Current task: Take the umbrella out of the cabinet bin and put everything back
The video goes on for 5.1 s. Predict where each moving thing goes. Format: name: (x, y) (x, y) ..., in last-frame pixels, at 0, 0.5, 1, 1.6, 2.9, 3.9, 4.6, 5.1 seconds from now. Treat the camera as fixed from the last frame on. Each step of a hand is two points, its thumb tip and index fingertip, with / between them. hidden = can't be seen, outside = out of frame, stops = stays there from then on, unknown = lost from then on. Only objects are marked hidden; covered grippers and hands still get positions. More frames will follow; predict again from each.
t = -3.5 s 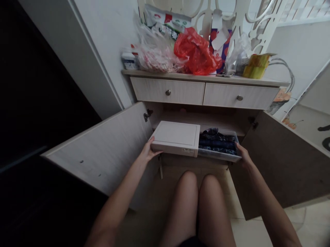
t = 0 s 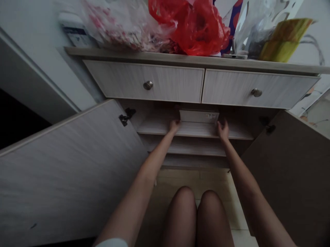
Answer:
light wood cabinet door, left-hinged: (72, 175) (72, 175) (96, 176) (156, 150) (163, 141) (161, 148) stops
light wood cabinet door, right-hinged: (291, 178) (291, 178) (289, 175) (247, 154) (240, 145) (244, 160) stops

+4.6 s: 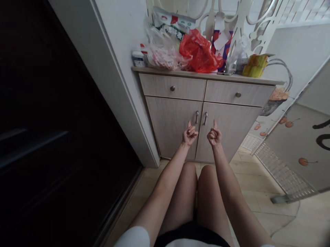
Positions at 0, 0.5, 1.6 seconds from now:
light wood cabinet door, left-hinged: (175, 129) (175, 129) (166, 136)
light wood cabinet door, right-hinged: (228, 133) (228, 133) (239, 140)
left hand: (192, 127)/(191, 120) (196, 122)/(196, 119) (172, 142)/(172, 141)
right hand: (213, 130)/(215, 118) (206, 123)/(208, 121) (234, 152)/(232, 152)

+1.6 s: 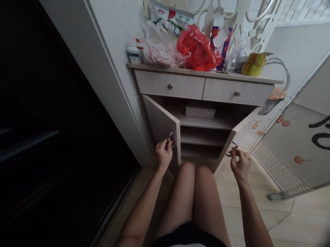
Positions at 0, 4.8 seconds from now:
white plastic drawer housing: (201, 110) (170, 111)
light wood cabinet door, left-hinged: (164, 136) (121, 135)
light wood cabinet door, right-hinged: (238, 139) (231, 126)
left hand: (170, 142)/(170, 141) (169, 116)/(169, 112)
right hand: (233, 152)/(231, 152) (199, 116)/(200, 114)

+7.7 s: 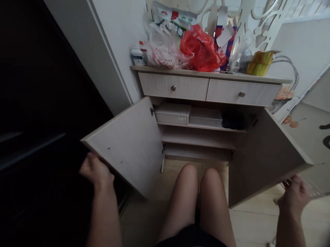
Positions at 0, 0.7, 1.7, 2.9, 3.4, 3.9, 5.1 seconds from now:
light wood cabinet door, left-hinged: hidden (174, 133) (176, 129) (177, 130) (177, 130) (176, 129) (150, 145)
light wood cabinet door, right-hinged: (264, 156) (232, 139) (230, 132) (231, 135) (231, 135) hidden (249, 149)
right hand: (296, 175)/(289, 175) (220, 135)/(219, 138) (207, 118)/(208, 119) (211, 140)/(210, 150) unknown

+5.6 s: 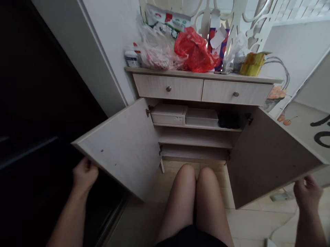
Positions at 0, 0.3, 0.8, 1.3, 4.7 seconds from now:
clear plastic bin: (202, 117) (202, 117) (202, 117) (203, 120) (199, 162)
light wood cabinet door, left-hinged: (126, 148) (122, 139) stops
left hand: (101, 150)/(103, 143) (159, 133)/(158, 127) (191, 120)/(193, 120) (189, 123)/(192, 124) (177, 166)/(180, 164)

